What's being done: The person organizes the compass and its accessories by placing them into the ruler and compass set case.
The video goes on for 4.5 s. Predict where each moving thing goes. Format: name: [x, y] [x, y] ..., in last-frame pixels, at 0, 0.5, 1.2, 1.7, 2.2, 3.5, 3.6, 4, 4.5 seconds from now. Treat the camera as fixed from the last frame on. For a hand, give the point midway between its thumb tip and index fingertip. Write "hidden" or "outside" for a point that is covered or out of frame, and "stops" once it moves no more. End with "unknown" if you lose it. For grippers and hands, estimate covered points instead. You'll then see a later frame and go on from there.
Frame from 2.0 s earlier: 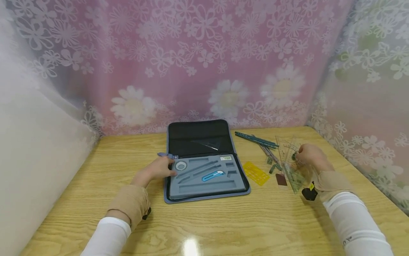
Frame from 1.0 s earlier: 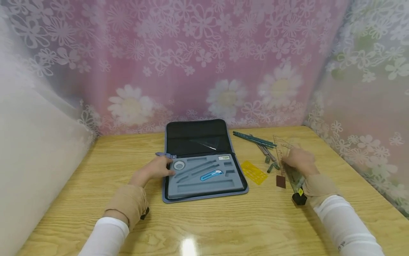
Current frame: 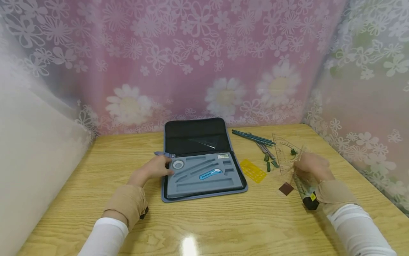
dark green angled compass attachment: [293, 151] [291, 150] [289, 149] [267, 145] [235, 161] [227, 171] stops
right hand: [303, 164] [296, 155] [291, 151] [272, 146] [240, 161] [232, 169] [233, 169] [234, 169] [243, 156]

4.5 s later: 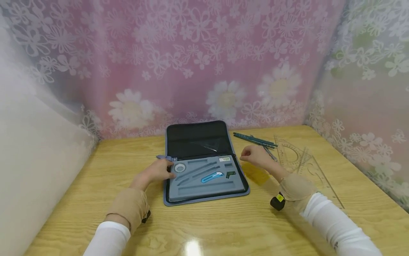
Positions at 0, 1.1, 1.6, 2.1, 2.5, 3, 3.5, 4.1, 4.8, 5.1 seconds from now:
small dark pencil sharpener: hidden [267, 160] [252, 154] [237, 156] [228, 161] [227, 164] stops
right hand: [245, 159] [273, 162] [260, 157] [242, 157] [233, 163] [232, 165] [233, 165] [260, 155] [276, 168] [275, 171]

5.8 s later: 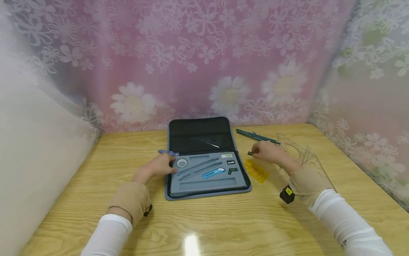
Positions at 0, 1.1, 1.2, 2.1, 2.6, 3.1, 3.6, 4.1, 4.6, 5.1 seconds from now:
dark green lead tube: [251, 153] [220, 149] [218, 150] [202, 155] stops
right hand: [256, 155] [226, 150] [224, 151] [207, 154] [207, 156] [207, 156] [216, 150] [259, 150] [279, 161] [282, 166]

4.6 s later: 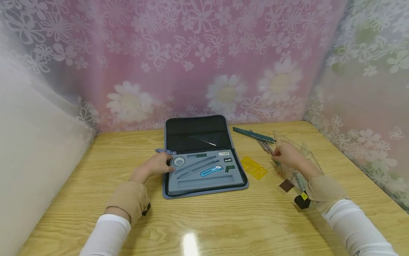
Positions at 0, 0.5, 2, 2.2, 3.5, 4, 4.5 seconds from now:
small green compass accessory: [276, 161] [275, 160] [233, 149] [226, 150] [190, 155] stops
right hand: [276, 158] [278, 163] [237, 150] [231, 150] [195, 154] stops

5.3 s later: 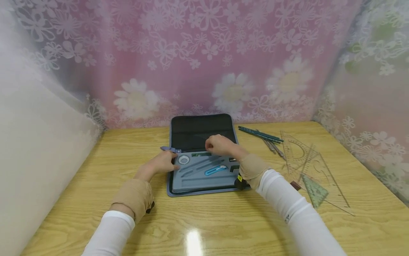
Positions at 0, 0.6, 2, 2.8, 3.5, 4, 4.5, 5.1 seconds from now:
teal pencil: [259, 136] [259, 136] [259, 136] [258, 136] [257, 145] [246, 142] [210, 178] [209, 183]
right hand: [211, 150] [236, 149] [277, 142] [276, 142] [270, 147] [266, 150] [237, 175] [233, 180]

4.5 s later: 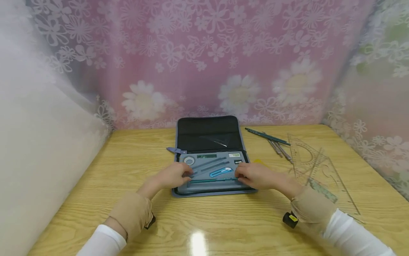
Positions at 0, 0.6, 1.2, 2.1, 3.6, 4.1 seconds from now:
teal pencil: [268, 137] [268, 137] [268, 137] [268, 137] [244, 148] [221, 179]
left hand: [196, 176] [200, 184] [196, 186] stops
right hand: [242, 178] [238, 183] [242, 183] [289, 139] [272, 154] [250, 175]

